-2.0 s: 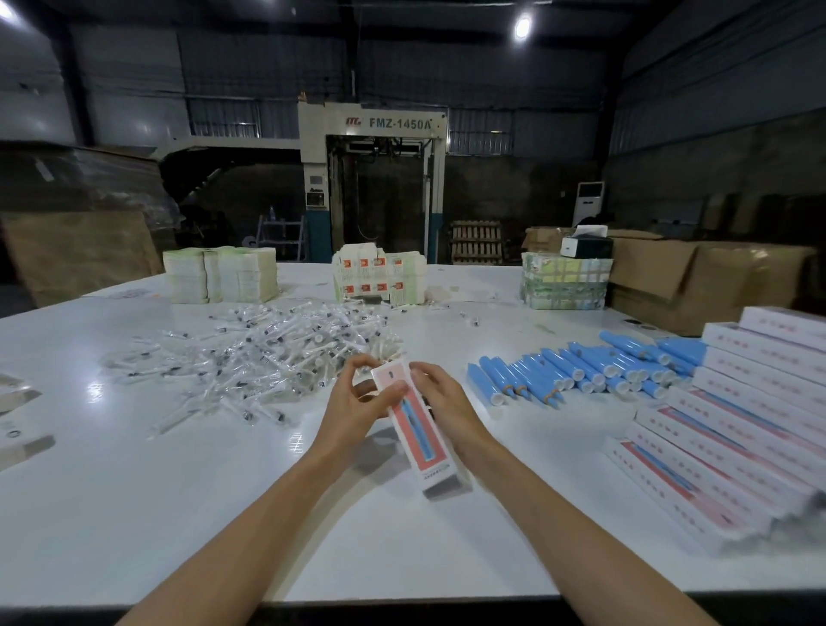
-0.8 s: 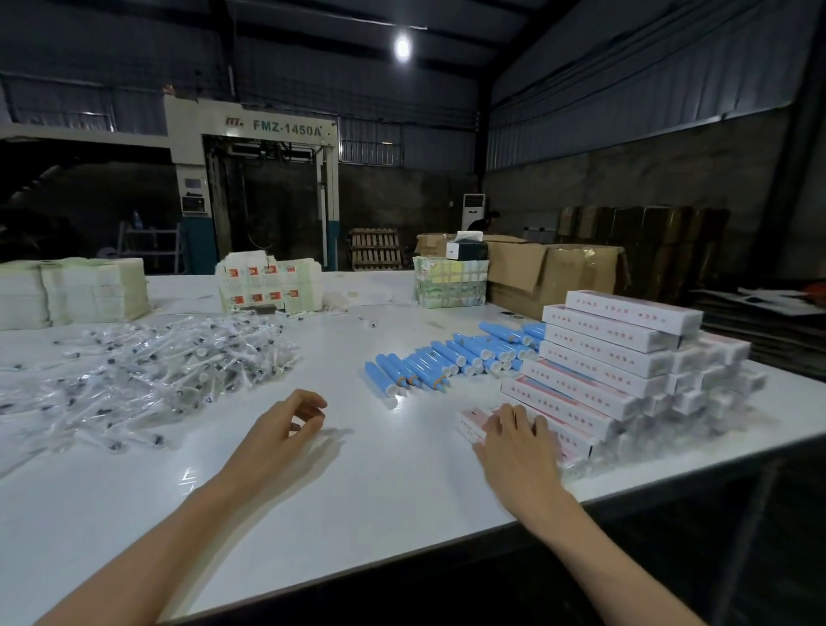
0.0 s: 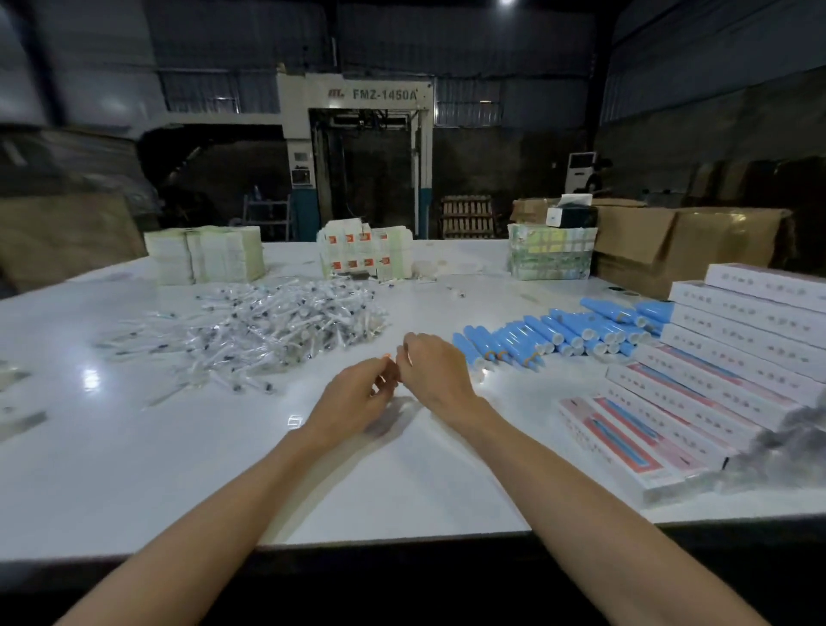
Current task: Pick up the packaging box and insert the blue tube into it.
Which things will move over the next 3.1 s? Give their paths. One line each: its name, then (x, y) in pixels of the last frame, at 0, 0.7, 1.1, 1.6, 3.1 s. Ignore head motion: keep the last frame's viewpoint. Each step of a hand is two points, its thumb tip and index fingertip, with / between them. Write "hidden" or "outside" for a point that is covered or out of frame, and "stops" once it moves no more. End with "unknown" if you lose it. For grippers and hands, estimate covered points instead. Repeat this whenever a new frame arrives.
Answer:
white and pink packaging box: hidden outside outside (92, 391) (365, 377)
blue tube: (467, 350) (467, 350) (467, 350) (467, 350) (451, 331)
left hand: (387, 384)/(394, 388) (7, 424)/outside outside (113, 349)/(99, 367) (367, 344)/(372, 344)
right hand: (409, 349)/(413, 362) (384, 364)/(393, 382) (382, 367)/(393, 385) (382, 366)/(392, 385) (455, 332)/(463, 343)

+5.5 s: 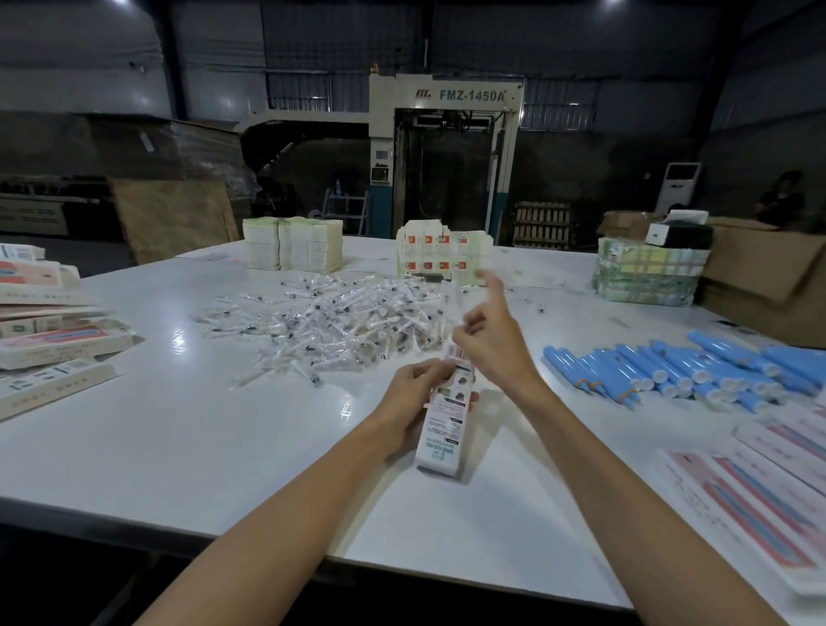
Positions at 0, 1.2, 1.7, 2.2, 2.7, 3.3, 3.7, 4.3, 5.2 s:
white and pink packaging box: (447, 413) (456, 407) (459, 390) (470, 403) (469, 421) (465, 426) stops
left hand: (458, 362)/(462, 372) (471, 359)/(475, 355) (460, 349)/(462, 342) (469, 356)/(463, 321) (477, 366)/(477, 341) (474, 371)/(478, 345) (477, 370)/(472, 343) (476, 378)/(466, 345) (472, 371)/(469, 347)
right hand: (456, 333)/(472, 277) (467, 324)/(476, 304) (488, 339)/(494, 324) (483, 357)/(479, 337) (504, 343)/(501, 339) (504, 337)/(496, 349) (499, 343)/(485, 344) (491, 357)/(482, 357) (485, 360)/(477, 354)

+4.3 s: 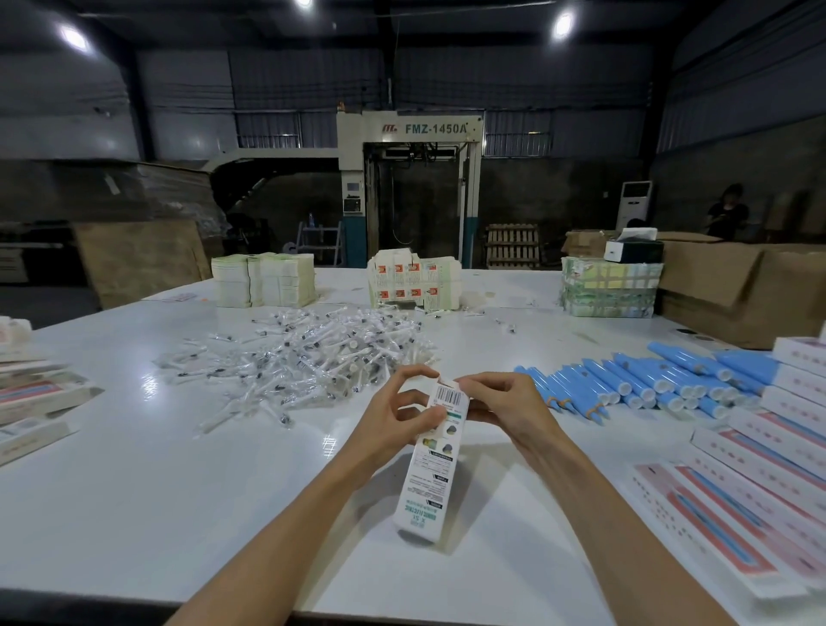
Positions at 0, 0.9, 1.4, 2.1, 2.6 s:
white and pink packaging box: (434, 461) (435, 457) (452, 432) (683, 470) (712, 499)
left hand: (443, 406)/(432, 374) (439, 400)/(435, 375) (434, 390)/(422, 370) (431, 433)/(444, 430) (429, 447)/(446, 451)
right hand: (458, 384)/(449, 385) (451, 388)/(443, 382) (452, 378)/(428, 392) (633, 438)/(658, 420) (671, 485)/(708, 471)

